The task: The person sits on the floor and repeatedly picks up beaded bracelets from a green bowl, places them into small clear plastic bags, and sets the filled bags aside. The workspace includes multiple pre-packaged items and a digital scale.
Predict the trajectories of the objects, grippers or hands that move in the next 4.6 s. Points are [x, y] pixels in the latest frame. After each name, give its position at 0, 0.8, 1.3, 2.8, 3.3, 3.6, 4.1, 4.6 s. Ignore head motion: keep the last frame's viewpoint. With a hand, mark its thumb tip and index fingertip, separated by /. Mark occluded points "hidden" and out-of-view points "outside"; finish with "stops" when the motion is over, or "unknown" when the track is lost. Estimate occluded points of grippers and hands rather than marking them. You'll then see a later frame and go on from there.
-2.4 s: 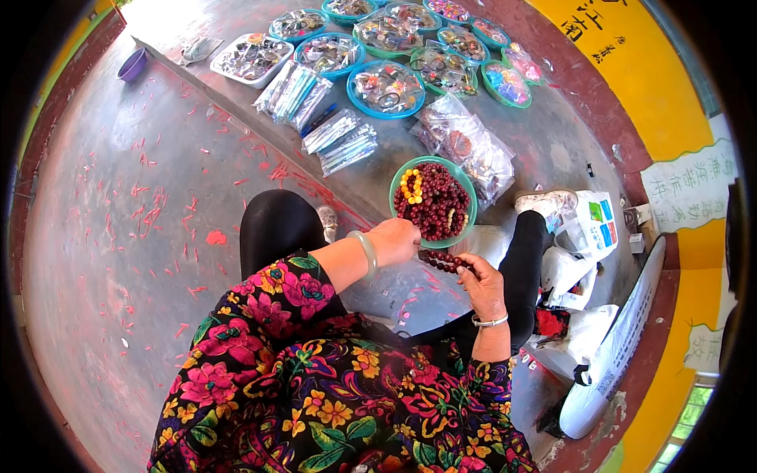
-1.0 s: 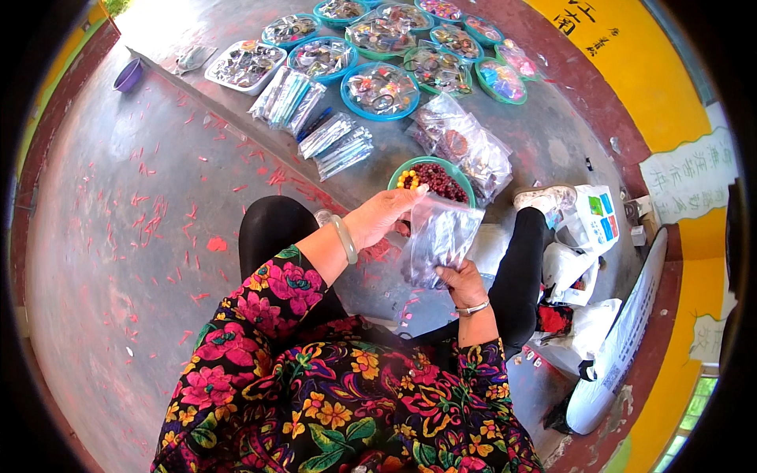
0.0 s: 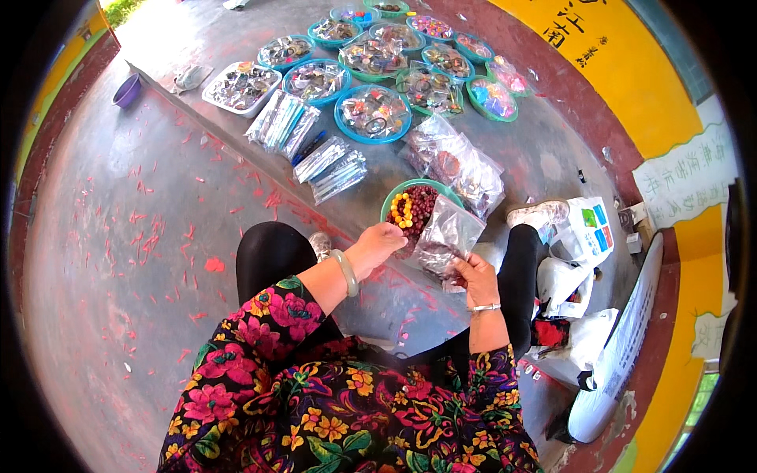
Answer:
dark red bead bracelet: [440, 257] [449, 165] stops
small clear plastic bag: [447, 240] [453, 161] stops
small clear plastic bag: hidden hidden hidden hidden [461, 257] [432, 245] [418, 242] [414, 246]
left hand: [406, 241]/[406, 240] [417, 253]/[419, 255] [409, 248]/[411, 251] [405, 249]/[407, 253] [420, 260]/[420, 260] [427, 260]/[424, 262] [423, 253]/[425, 260] [424, 259]/[426, 262]
right hand: [455, 261]/[453, 258] [475, 202]/[472, 203] [475, 270]/[475, 270] [476, 272]/[473, 272] [459, 266]/[456, 269] [435, 268]/[438, 262] [428, 266]/[433, 256] [429, 266]/[427, 261]

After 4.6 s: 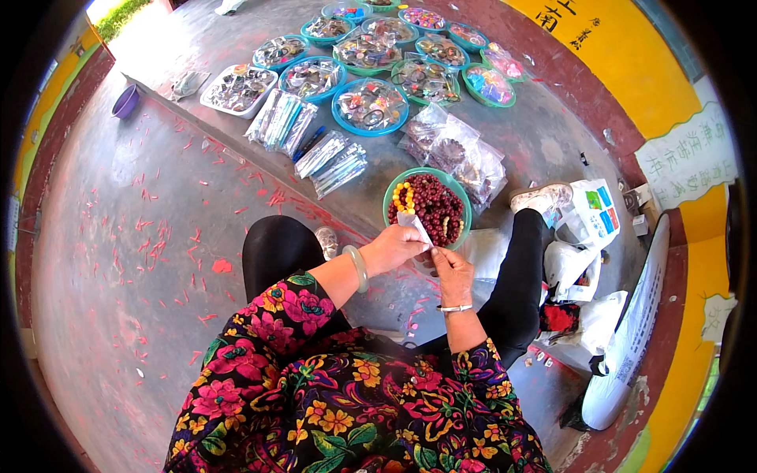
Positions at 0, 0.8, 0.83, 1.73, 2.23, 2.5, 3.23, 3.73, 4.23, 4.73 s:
small clear plastic bag: [416, 233] [422, 240] [422, 241] [428, 241] [431, 242] [428, 240] [415, 269] [416, 273] [416, 264] [414, 264]
left hand: [427, 246]/[429, 249] [427, 251]/[425, 253] [427, 251]/[425, 253] [425, 248]/[424, 253] [425, 251]/[423, 251] [421, 251]/[417, 250] [400, 266]/[411, 254] [403, 260]/[395, 262] stops
right hand: [433, 252]/[431, 248] [437, 254]/[433, 253] [437, 255]/[433, 254] [425, 259]/[427, 260] [429, 260]/[426, 260] [435, 258]/[431, 257] [425, 268]/[426, 264] [427, 280]/[429, 263] [444, 244]/[450, 237] [453, 233]/[457, 227]

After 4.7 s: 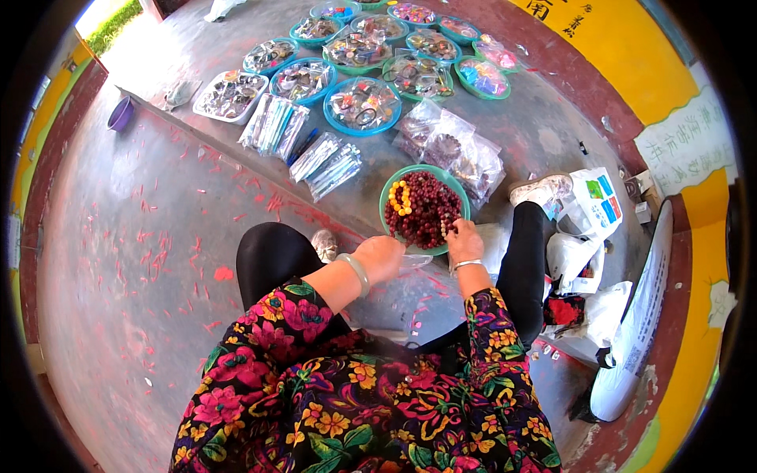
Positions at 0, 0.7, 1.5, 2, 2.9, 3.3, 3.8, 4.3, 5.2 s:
small clear plastic bag: [413, 264] [409, 270] [405, 264] [417, 265] [423, 261] [429, 259] [420, 270] [431, 239] [437, 155]
dark red bead bracelet: [451, 228] [438, 260] [418, 266] [422, 264] [429, 260] [430, 260] [412, 281] [431, 259] [438, 159]
left hand: [397, 259]/[391, 261] [407, 257]/[409, 252] [414, 262]/[414, 261] [416, 264]/[418, 262] [416, 250]/[422, 247] [418, 247]/[423, 245] [410, 238]/[421, 246] [422, 242]/[427, 242] [402, 224]/[408, 220]
right hand: [452, 231]/[456, 224] [452, 271]/[449, 258] [428, 274]/[428, 265] [428, 271]/[429, 270] [436, 273]/[434, 260] [443, 272]/[444, 251] [420, 292]/[417, 264] [452, 249]/[449, 238] [458, 156]/[457, 156]

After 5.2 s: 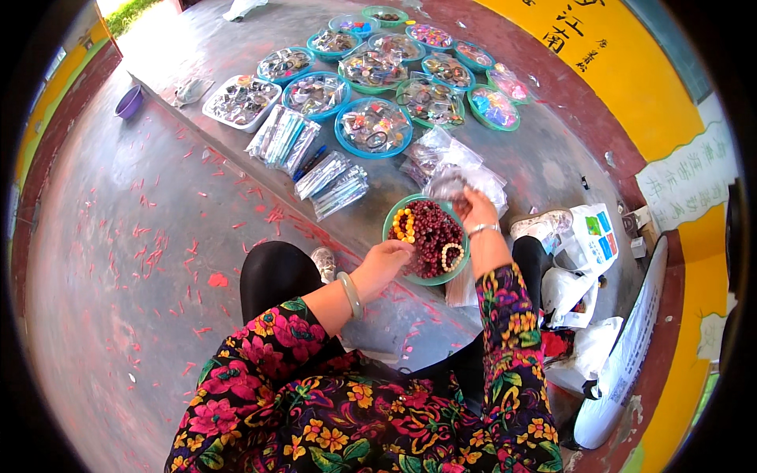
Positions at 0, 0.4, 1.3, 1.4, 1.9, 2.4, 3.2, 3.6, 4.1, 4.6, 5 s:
small clear plastic bag: [447, 186] [444, 163] stops
dark red bead bracelet: [447, 189] [440, 167] stops
small clear plastic bag: hidden hidden hidden hidden [471, 264] [434, 304] [430, 299] [427, 297] [436, 272] [430, 265] [430, 266]
left hand: [407, 253]/[414, 250] [415, 260]/[421, 261] [410, 255]/[415, 259] [408, 255]/[413, 260] [411, 260]/[415, 259] [427, 284]/[438, 268] [429, 273]/[425, 280] [428, 281]/[424, 281] [433, 284]/[430, 284] stops
right hand: [467, 188]/[466, 188] [470, 221]/[466, 220] [464, 294]/[466, 296] [465, 294]/[466, 295] [477, 275]/[473, 274] [453, 306]/[447, 304] [467, 290]/[448, 286] [447, 303]/[444, 299] [443, 289]/[445, 288] stops

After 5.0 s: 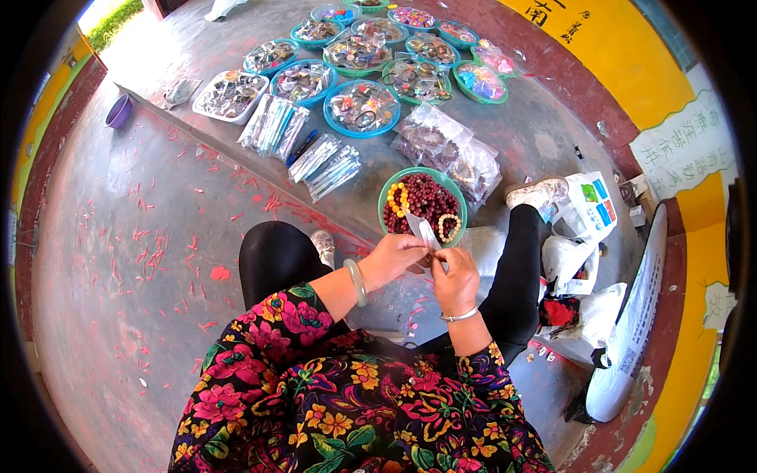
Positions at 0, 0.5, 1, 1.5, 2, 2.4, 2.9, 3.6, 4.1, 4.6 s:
small clear plastic bag: [423, 234] [430, 236] [424, 236] [425, 246] [421, 267] [421, 268] [416, 269] [421, 267] stops
cream bead bracelet: [448, 227] [448, 227] [448, 227] [448, 227] [448, 227] [448, 227] [448, 227] [448, 225] [451, 223] [439, 250]
left hand: [426, 248]/[430, 253] [425, 250]/[426, 254] [425, 252]/[429, 253] [420, 248]/[422, 250] [413, 247]/[419, 239] [405, 254]/[411, 251] [405, 261]/[400, 263] stops
right hand: [437, 260]/[441, 258] [434, 259]/[437, 259] [436, 257]/[437, 257] [449, 252]/[448, 254] [430, 264]/[432, 262] [437, 270]/[436, 263] [435, 275]/[432, 266] [441, 238]/[448, 236] [448, 232]/[451, 229] [456, 259]/[456, 249]

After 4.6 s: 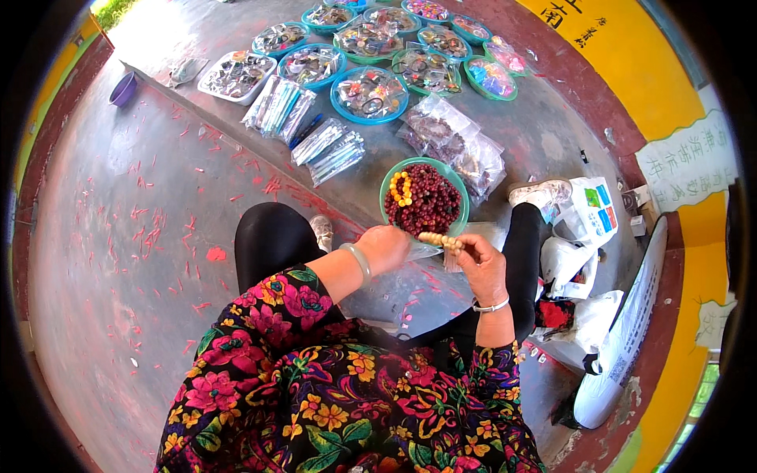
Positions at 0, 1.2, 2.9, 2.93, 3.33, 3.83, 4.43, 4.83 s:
small clear plastic bag: [419, 254] [429, 260] [474, 157] stops
cream bead bracelet: [440, 241] [434, 259] [469, 161] stops
small clear plastic bag: hidden hidden hidden hidden hidden hidden [458, 237] [417, 244]
left hand: [405, 248]/[396, 249] [421, 251]/[420, 258] [416, 244]/[416, 246] [415, 245]/[415, 246] [407, 242]/[407, 243] [409, 244]/[407, 244] [423, 244]/[422, 244] [428, 257]/[424, 258]
right hand: [456, 252]/[457, 242] [432, 278]/[428, 247] [488, 200]/[485, 203] [489, 206]/[485, 207] [460, 252]/[465, 252] [464, 258]/[463, 260] [459, 241]/[458, 244] [431, 265]/[432, 252]

